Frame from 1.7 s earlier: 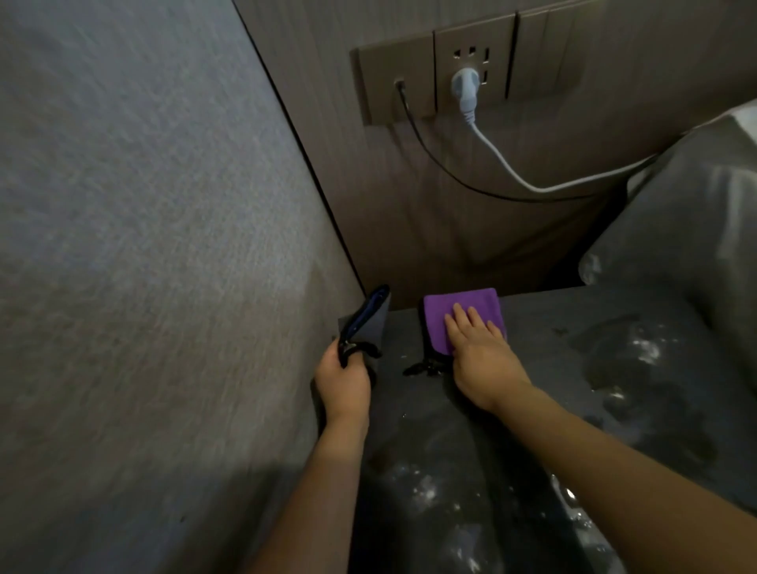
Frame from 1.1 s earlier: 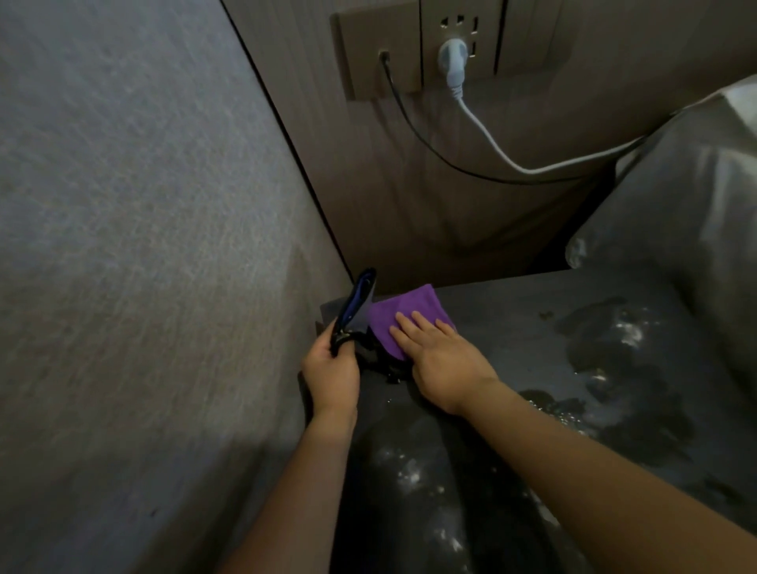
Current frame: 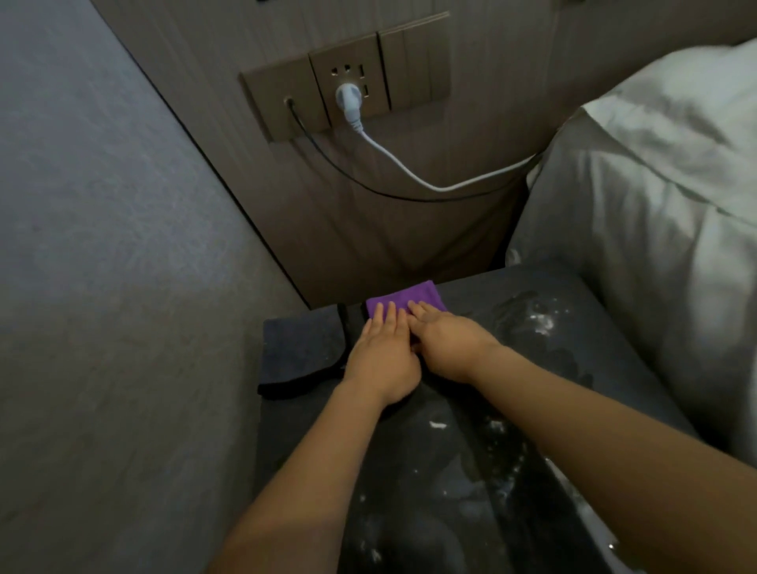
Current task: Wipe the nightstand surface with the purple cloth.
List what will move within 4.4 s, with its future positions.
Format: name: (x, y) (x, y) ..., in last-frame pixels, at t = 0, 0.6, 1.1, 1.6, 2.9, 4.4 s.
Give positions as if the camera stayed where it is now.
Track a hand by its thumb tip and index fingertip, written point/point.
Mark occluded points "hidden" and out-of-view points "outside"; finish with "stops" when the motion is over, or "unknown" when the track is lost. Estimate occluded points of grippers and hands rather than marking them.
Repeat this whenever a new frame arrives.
purple cloth with black trim: (405, 310) (408, 309) (476, 285) (541, 278) (478, 365) (350, 420)
left hand: (410, 341)/(400, 300) (413, 335)/(400, 297) (488, 310)/(470, 273) (553, 302)/(529, 264) (485, 402)/(469, 346) (282, 349)/(292, 328)
right hand: (411, 340)/(399, 303) (417, 331)/(406, 297) (491, 306)/(471, 272) (558, 296)/(539, 262) (484, 401)/(474, 347) (338, 458)/(318, 401)

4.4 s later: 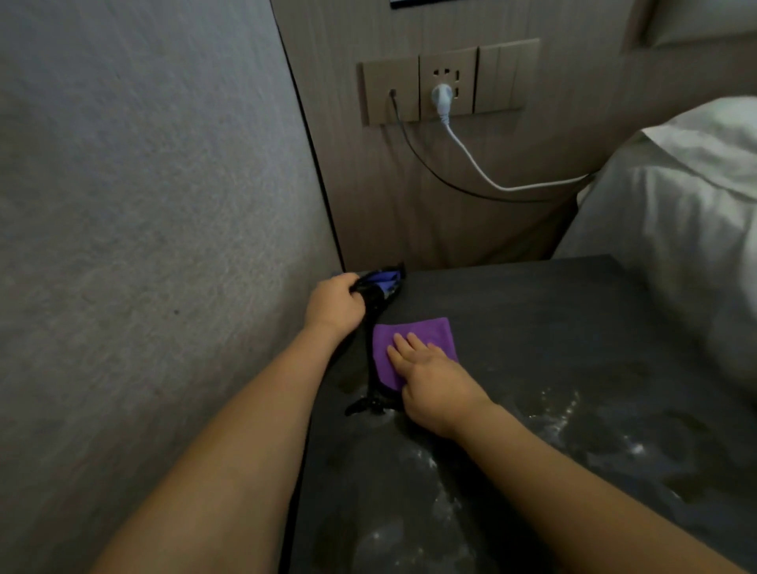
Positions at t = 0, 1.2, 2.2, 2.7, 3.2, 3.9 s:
purple cloth with black trim: (412, 355) (351, 375) (381, 378) (538, 348) (639, 327) (581, 351)
left hand: (352, 291)/(361, 279) (343, 396)/(346, 361) (381, 424)/(374, 365) (546, 387)/(530, 333) (647, 359)/(628, 312) (574, 384)/(566, 335)
right hand: (399, 385)/(383, 337) (369, 379)/(346, 354) (388, 411)/(373, 364) (549, 380)/(529, 335) (652, 357)/(631, 313) (576, 378)/(568, 337)

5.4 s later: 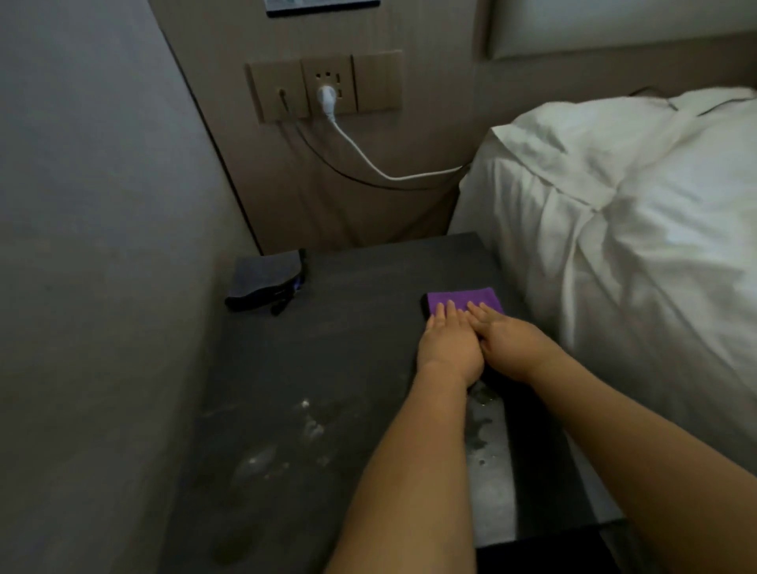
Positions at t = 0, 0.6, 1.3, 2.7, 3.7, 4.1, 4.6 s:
purple cloth with black trim: (462, 310) (503, 317) (264, 364) (451, 333) (354, 359) (217, 395) (267, 393)
left hand: (468, 336)/(456, 300) (498, 340)/(494, 308) (258, 402)/(257, 358) (450, 360)/(443, 323) (347, 390)/(347, 349) (213, 438)/(213, 389) (266, 429)/(262, 382)
right hand: (473, 336)/(459, 302) (507, 344)/(501, 312) (266, 396)/(265, 360) (463, 359)/(450, 327) (356, 390)/(353, 350) (216, 431)/(217, 389) (275, 427)/(268, 385)

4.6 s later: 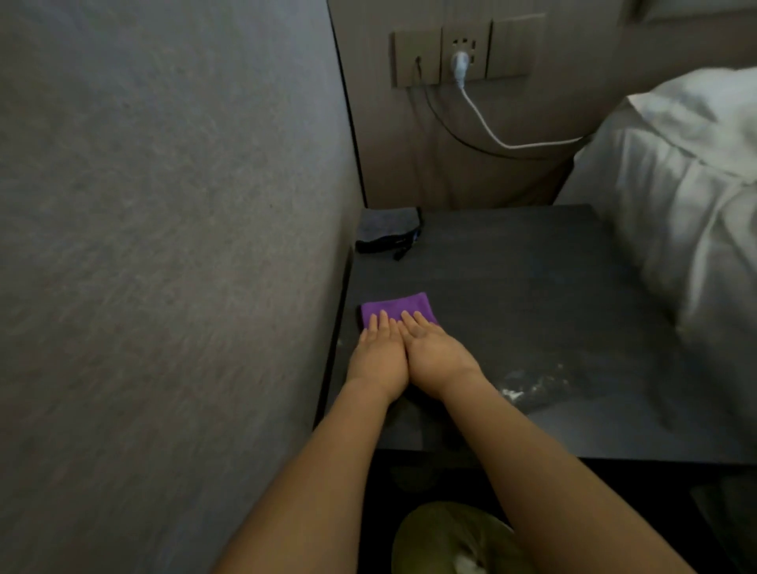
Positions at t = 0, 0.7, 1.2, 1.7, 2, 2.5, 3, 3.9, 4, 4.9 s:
purple cloth with black trim: (396, 317) (643, 321) (545, 327) (357, 328) (355, 339) (506, 347) (625, 358) (353, 361) (351, 362) (583, 378)
left hand: (396, 344)/(391, 309) (639, 344)/(630, 312) (533, 350)/(532, 317) (351, 361)/(348, 323) (351, 376)/(347, 334) (506, 382)/(498, 337) (619, 390)/(613, 347) (345, 398)/(345, 355) (344, 400)/(343, 357) (579, 414)/(569, 366)
right hand: (404, 343)/(395, 312) (656, 356)/(645, 331) (542, 354)/(541, 320) (360, 354)/(356, 324) (359, 370)/(352, 336) (516, 382)/(504, 343) (629, 390)/(619, 355) (354, 397)/(349, 359) (351, 397)/(345, 359) (597, 420)/(581, 373)

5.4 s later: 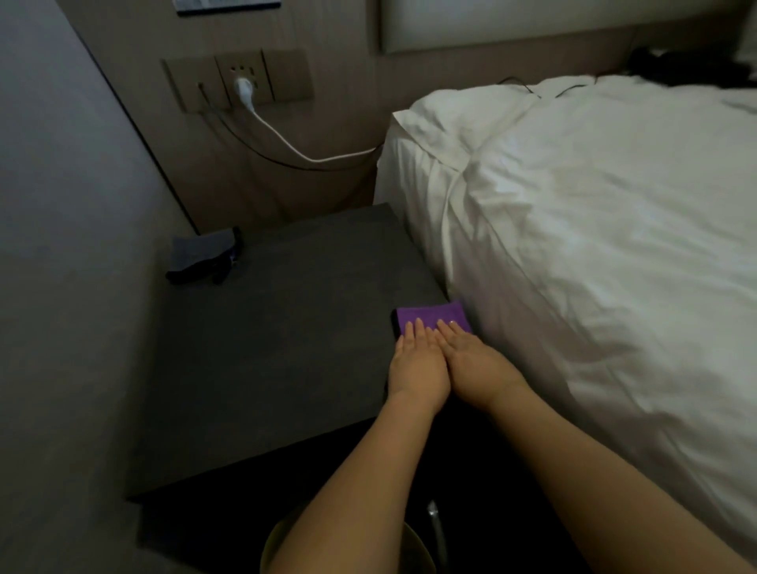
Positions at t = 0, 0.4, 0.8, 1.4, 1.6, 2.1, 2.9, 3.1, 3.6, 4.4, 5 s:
purple cloth with black trim: (431, 324) (429, 338) (336, 357) (158, 413) (165, 419) (369, 357) (441, 359) (424, 367) (279, 410) (181, 438) (405, 369)
left hand: (431, 352)/(424, 318) (424, 366)/(422, 332) (329, 389)/(329, 349) (155, 455)/(151, 410) (169, 460)/(163, 416) (373, 390)/(364, 350) (435, 391)/(430, 355) (412, 397)/(411, 361) (264, 445)/(279, 399) (167, 474)/(173, 431) (399, 409)/(397, 386)
right hand: (447, 356)/(430, 321) (432, 366)/(429, 336) (335, 396)/(331, 356) (162, 453)/(153, 415) (179, 458)/(162, 419) (385, 393)/(371, 355) (473, 411)/(467, 404) (450, 422)/(450, 411) (284, 441)/(271, 404) (195, 474)/(174, 438) (433, 421)/(419, 407)

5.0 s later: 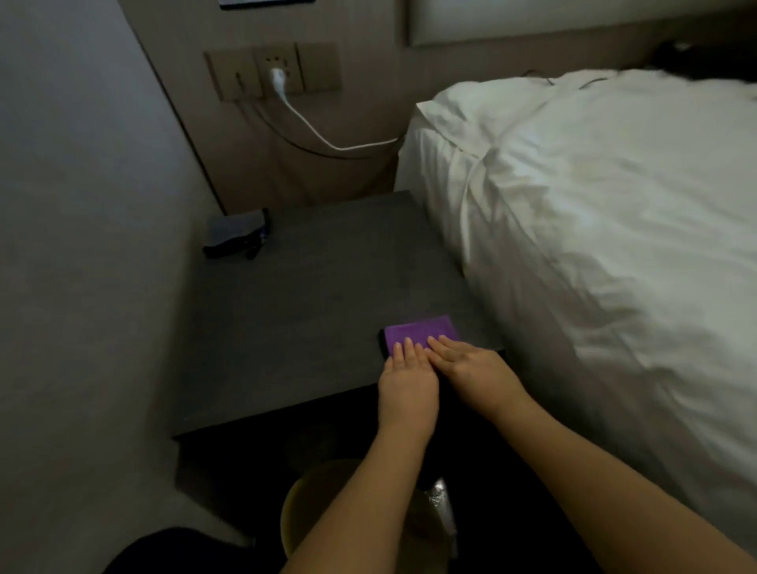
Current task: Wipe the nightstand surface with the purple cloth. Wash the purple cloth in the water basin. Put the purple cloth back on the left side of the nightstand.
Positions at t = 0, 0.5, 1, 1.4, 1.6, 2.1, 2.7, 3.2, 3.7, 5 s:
purple cloth with black trim: (420, 338) (465, 335) (386, 410) (357, 464) (357, 511) (391, 485) (381, 469) (373, 446) (371, 440) (282, 214)
left hand: (414, 372)/(412, 354) (455, 386)/(451, 395) (349, 403)/(349, 416) (359, 461)/(361, 457) (344, 478)/(345, 462) (362, 473)/(375, 456) (350, 465)/(364, 452) (342, 439)/(351, 421) (338, 439)/(353, 424) (252, 202)/(254, 205)
right hand: (445, 386)/(432, 374) (481, 367)/(474, 360) (399, 453)/(393, 437) (385, 439)/(383, 418) (410, 416)/(412, 411) (441, 410)/(448, 412) (426, 419)/(432, 421) (406, 500)/(384, 417) (381, 437)/(375, 428) (296, 198)/(286, 192)

